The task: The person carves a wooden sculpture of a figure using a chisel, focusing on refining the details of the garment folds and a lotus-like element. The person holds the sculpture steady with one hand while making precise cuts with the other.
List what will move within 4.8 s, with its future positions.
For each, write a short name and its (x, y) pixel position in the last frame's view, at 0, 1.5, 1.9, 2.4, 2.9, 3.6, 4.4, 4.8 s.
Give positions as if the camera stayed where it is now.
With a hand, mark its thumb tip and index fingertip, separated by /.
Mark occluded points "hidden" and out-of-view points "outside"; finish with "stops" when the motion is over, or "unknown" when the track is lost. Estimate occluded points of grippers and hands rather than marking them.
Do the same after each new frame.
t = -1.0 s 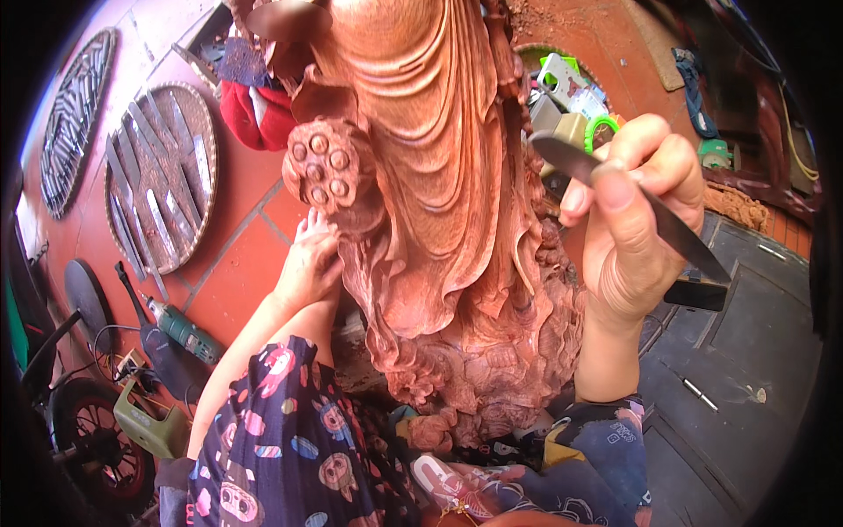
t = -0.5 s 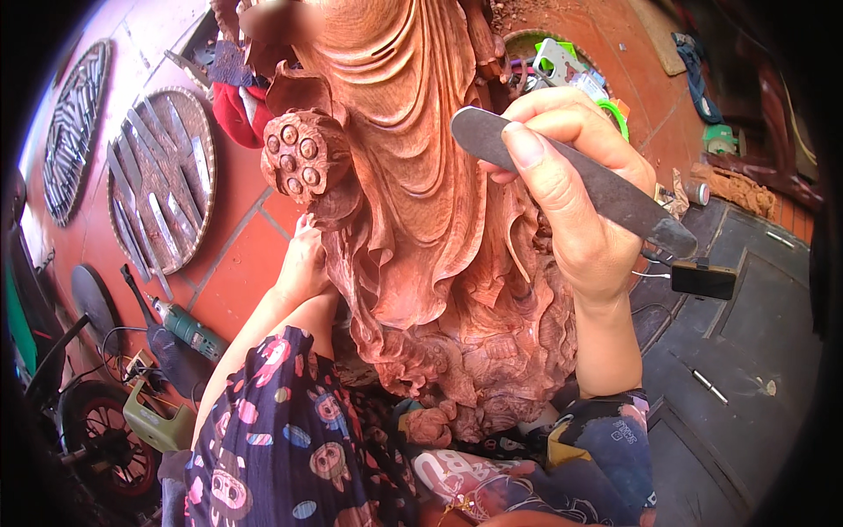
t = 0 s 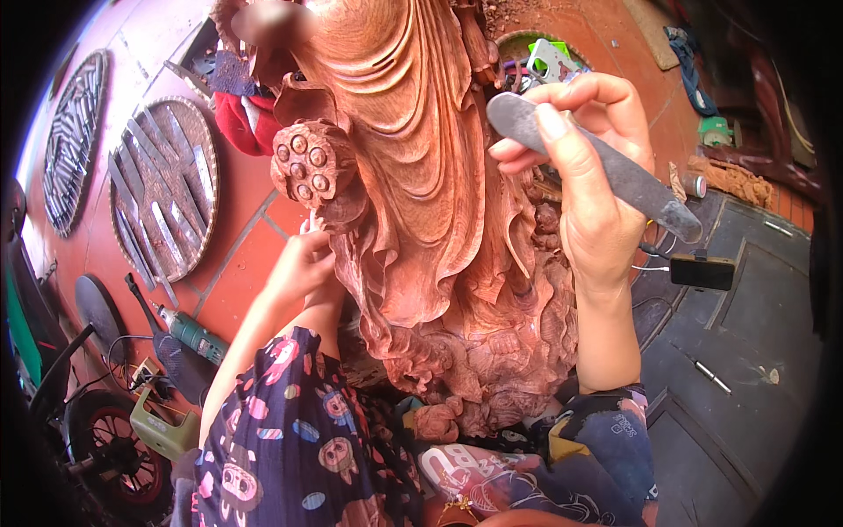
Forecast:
round-ended flat steel scraper: (595, 166) (582, 157) (461, 222) (130, 129) hidden hidden hidden hidden
long square-tipped flat steel chisel: (157, 260) (157, 260) hidden hidden hidden (152, 298) (585, 156) (584, 152)
left hand: (336, 253)/(339, 238) outside/(590, 482) (418, 278)/(428, 203) (114, 140)/(139, 117) (173, 236)/(165, 239) (146, 271)/(149, 275) (397, 252)/(416, 109) (390, 184)/(412, 48)
right hand: (550, 110)/(529, 97) (490, 153)/(492, 119) (452, 338)/(438, 271) (475, 276)/(473, 239) (460, 238)/(453, 223) (435, 260)/(419, 215) (519, 109)/(555, 92) (542, 64)/(509, 28)

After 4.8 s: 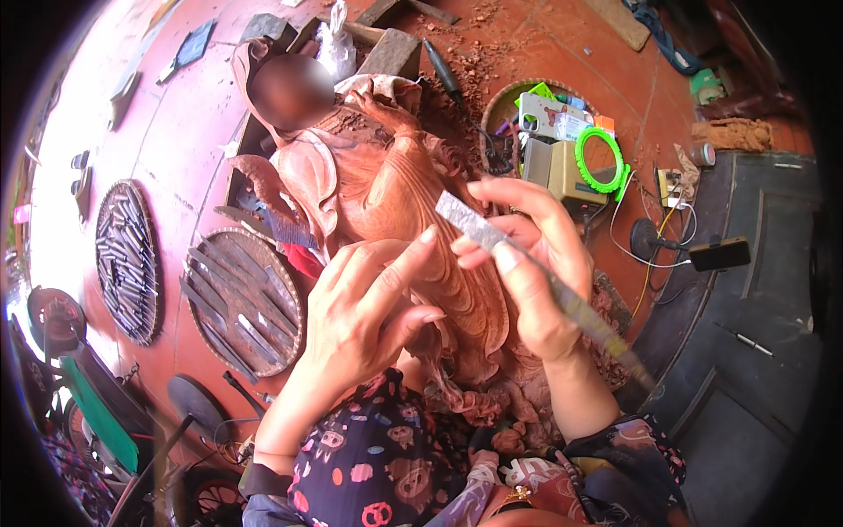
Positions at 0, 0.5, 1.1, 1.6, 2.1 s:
long square-tipped flat steel chisel: (545, 287) (545, 114) (216, 254) (293, 77) (508, 126)
left hand: (441, 315)/(429, 231) (426, 264)/(399, 222) (326, 247)/(311, 227) (377, 237)/(353, 227) (570, 383)/(614, 314)
right hand: (510, 235)/(486, 198) (438, 178)/(434, 164) (160, 317)/(204, 278) (258, 194)/(301, 200) (561, 36)/(483, 83)

